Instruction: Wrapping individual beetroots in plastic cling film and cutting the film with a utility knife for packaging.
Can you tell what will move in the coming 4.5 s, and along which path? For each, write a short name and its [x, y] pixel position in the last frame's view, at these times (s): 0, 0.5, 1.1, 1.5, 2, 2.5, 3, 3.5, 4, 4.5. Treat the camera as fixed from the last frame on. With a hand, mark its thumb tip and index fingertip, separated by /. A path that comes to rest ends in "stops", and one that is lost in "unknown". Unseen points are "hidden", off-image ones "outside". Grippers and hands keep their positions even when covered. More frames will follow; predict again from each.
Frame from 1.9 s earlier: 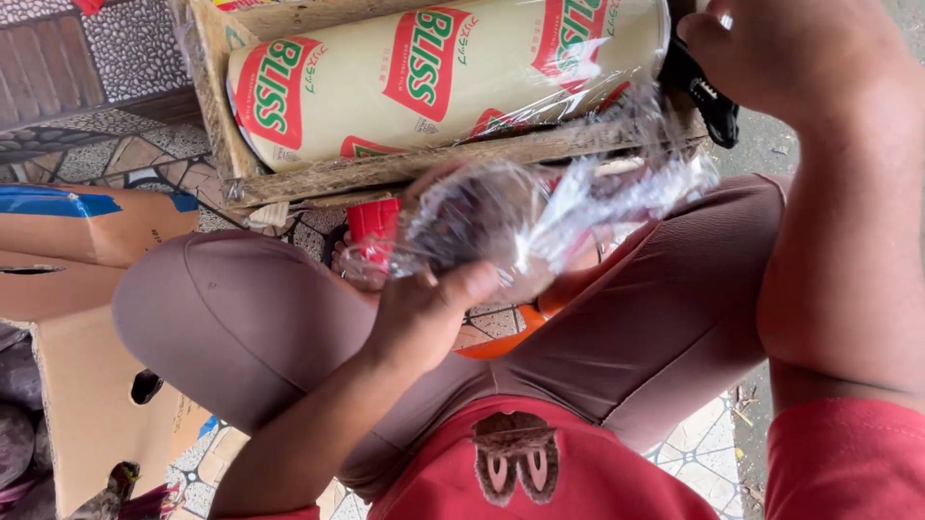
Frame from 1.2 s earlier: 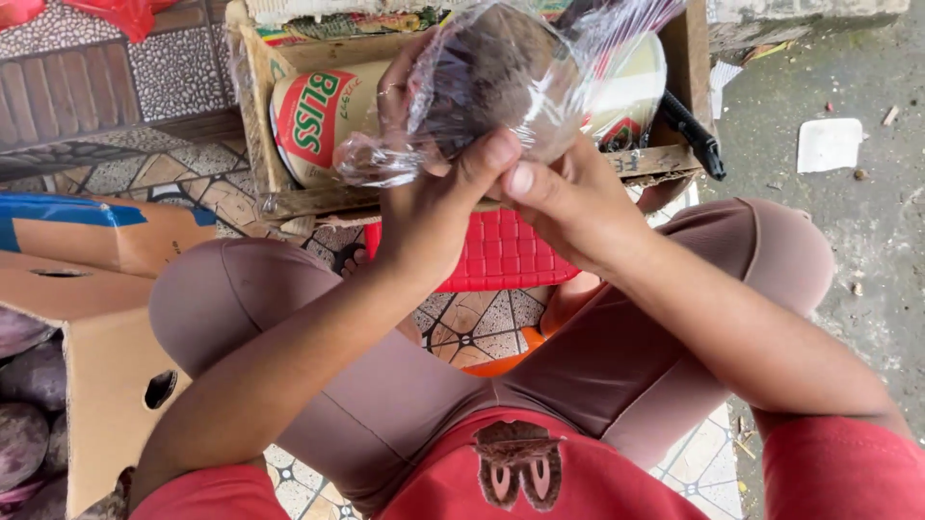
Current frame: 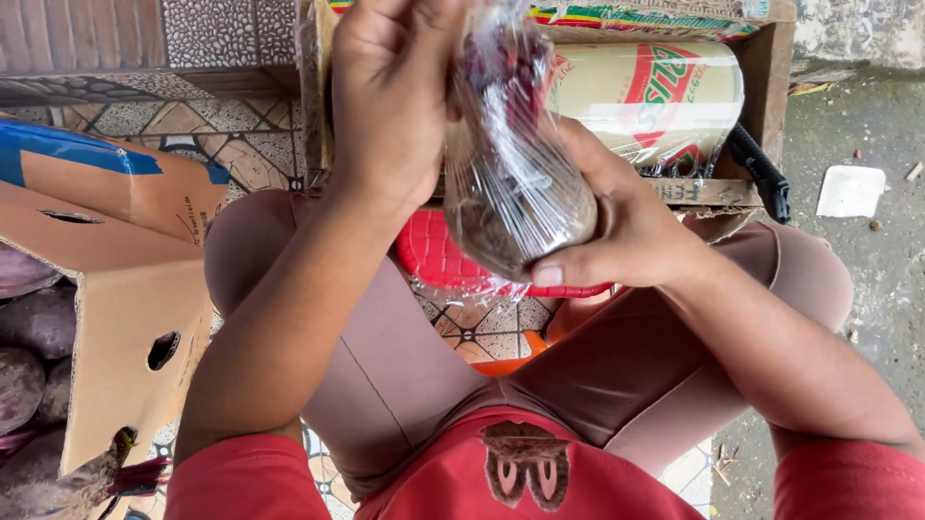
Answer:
beetroot wrapped in cling film: [520, 195] [546, 208] [564, 162] [672, 66] [683, 61] [669, 68] [651, 75] [649, 92] [605, 148] [593, 167]
left hand: outside/[458, 27] outside/[537, 25] [517, 44]/[557, 13] [567, 113]/[543, 133] [568, 97]/[554, 73] [575, 113]/[564, 126] [524, 46]/[525, 65] [492, 4]/outside [542, 18]/[545, 30] [560, 43]/[533, 81]
right hand: [543, 275]/[527, 117] [577, 277]/[526, 136] [594, 218]/[555, 103] [772, 30]/outside [796, 27]/outside [780, 42]/[700, 7] [736, 60]/[662, 20] [763, 80]/[638, 21] [688, 177]/[588, 96] [672, 186]/[561, 96]

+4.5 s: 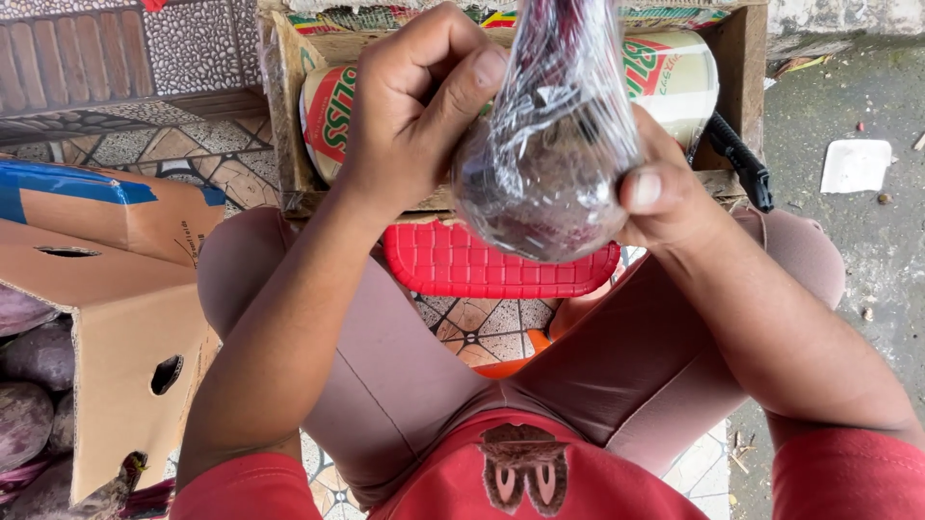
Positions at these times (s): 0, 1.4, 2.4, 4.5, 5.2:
beetroot wrapped in cling film: [546, 176] [609, 66] [568, 97] [563, 169] [546, 156]
left hand: [493, 58]/[479, 95] [493, 60]/[495, 76] [464, 40]/[464, 50] [565, 255]/[590, 105] [540, 223]/[566, 69]
right hand: [622, 192]/[517, 104] [715, 18]/outside [650, 81]/[559, 18] unknown

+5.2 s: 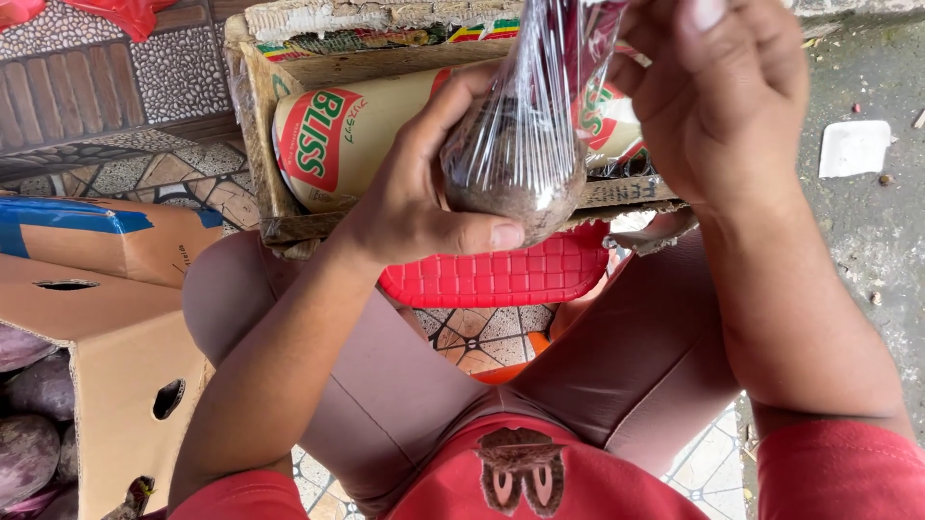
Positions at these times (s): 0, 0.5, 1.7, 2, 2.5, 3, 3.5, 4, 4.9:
beetroot wrapped in cling film: [515, 166] [510, 159] outside outside outside hidden hidden hidden hidden
left hand: [510, 234]/[531, 79] [495, 213]/[507, 58] unknown
right hand: [688, 13]/[661, 20] [615, 50]/[594, 15] outside outside/[912, 111] [880, 49]/outside [618, 70]/[595, 62] [550, 86]/[541, 94] [567, 77]/[557, 78] [511, 128]/[498, 117]

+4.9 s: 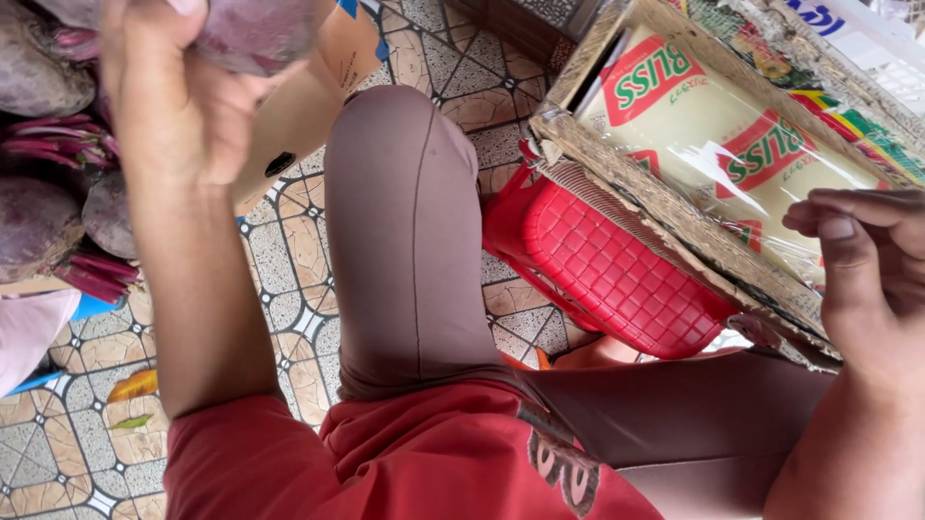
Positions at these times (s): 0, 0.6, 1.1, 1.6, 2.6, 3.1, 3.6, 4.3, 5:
beetroot with long pink stalks: [253, 26] outside outside outside outside outside outside outside outside
Bliss cling film roll: [744, 156] [744, 156] [744, 156] [744, 156] [744, 156] [710, 161] [715, 154] [740, 153] [709, 146]
left hand: [192, 6]/outside [791, 5]/[815, 69] [903, 103]/[866, 137] [867, 196]/[886, 74] [756, 244]/[779, 252] [795, 330]/[817, 305] [899, 254]/[887, 258] outside [830, 268]/[861, 246]
right hand: [840, 216]/[824, 198] [890, 219]/[865, 203] [864, 223]/outside [899, 234]/outside outside unknown

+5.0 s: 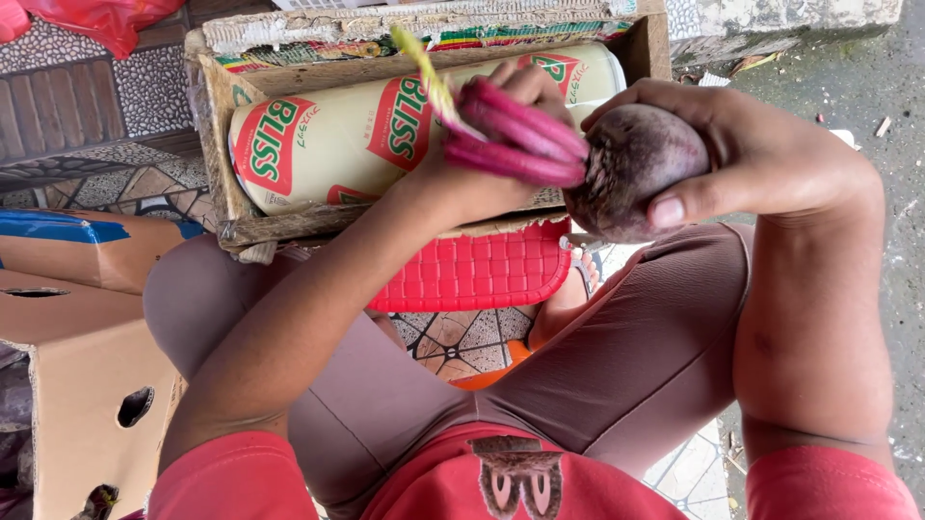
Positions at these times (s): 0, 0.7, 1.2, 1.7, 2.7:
beetroot with long pink stalks: [636, 170] [679, 89] [682, 68] [690, 59] [736, 53]
left hand: [563, 150]/[562, 118] [373, 146]/[374, 155] [300, 152]/[301, 164] [296, 141]/[297, 152] [337, 14]/[359, 77]
right hand: [660, 223]/[589, 137] [735, 85]/[657, 14] [751, 35]/outside [758, 27]/outside [846, 70]/outside

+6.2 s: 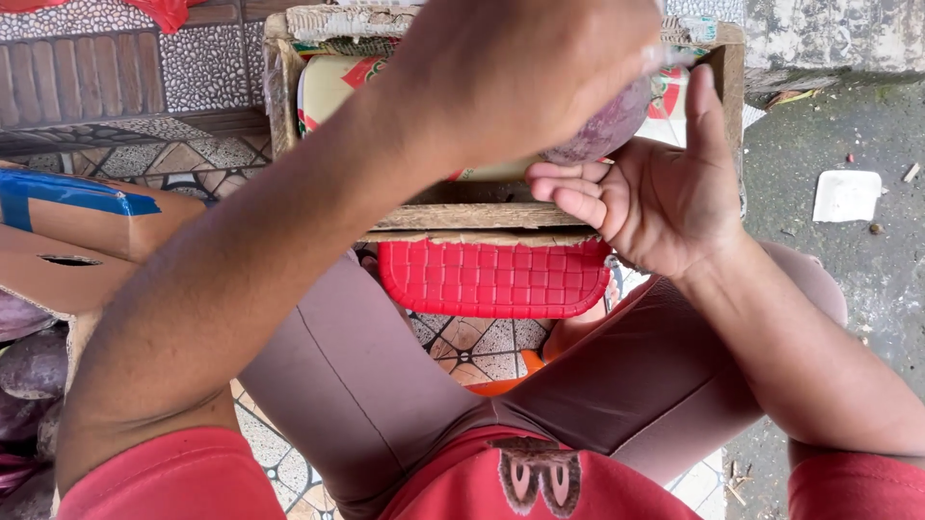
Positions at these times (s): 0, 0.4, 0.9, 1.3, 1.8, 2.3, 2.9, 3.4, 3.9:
beetroot with long pink stalks: [604, 118] [589, 95] [573, 92] [570, 89] [563, 86] [559, 100] [581, 130] [573, 120] [563, 119]
left hand: [628, 57]/[586, 79] [611, 149]/[591, 176] [572, 250]/[550, 251] [536, 155]/[525, 130] [554, 132]/[558, 121] [555, 168]/[558, 144] [575, 216]/[562, 176] [513, 207]/[485, 194] [438, 131]/[415, 169]
right hand: [702, 75]/[544, 131] [657, 76]/[576, 96] [632, 86]/[550, 86] [600, 113]/[566, 85] [574, 154]/[565, 76] [600, 197]/[569, 194] [648, 119]/[580, 110] [617, 123]/[570, 96] [602, 128]/[570, 96]

